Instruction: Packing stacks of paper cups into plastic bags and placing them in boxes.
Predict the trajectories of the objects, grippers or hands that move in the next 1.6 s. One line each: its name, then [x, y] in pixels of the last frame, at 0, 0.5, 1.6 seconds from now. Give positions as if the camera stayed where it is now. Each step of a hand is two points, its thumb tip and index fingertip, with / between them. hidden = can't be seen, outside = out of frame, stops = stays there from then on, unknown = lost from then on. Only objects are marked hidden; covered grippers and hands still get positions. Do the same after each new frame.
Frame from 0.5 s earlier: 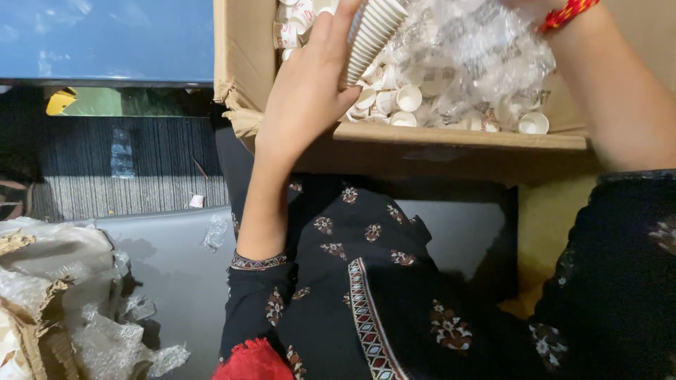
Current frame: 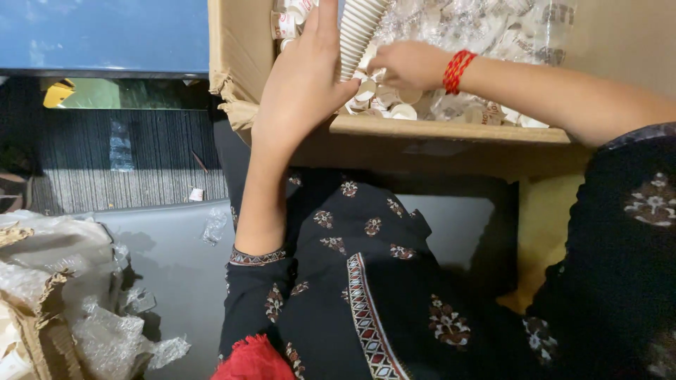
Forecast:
left hand: [354, 80]/outside [352, 82]/outside [341, 88]/outside
right hand: [386, 81]/[375, 65] [435, 104]/[424, 79] outside

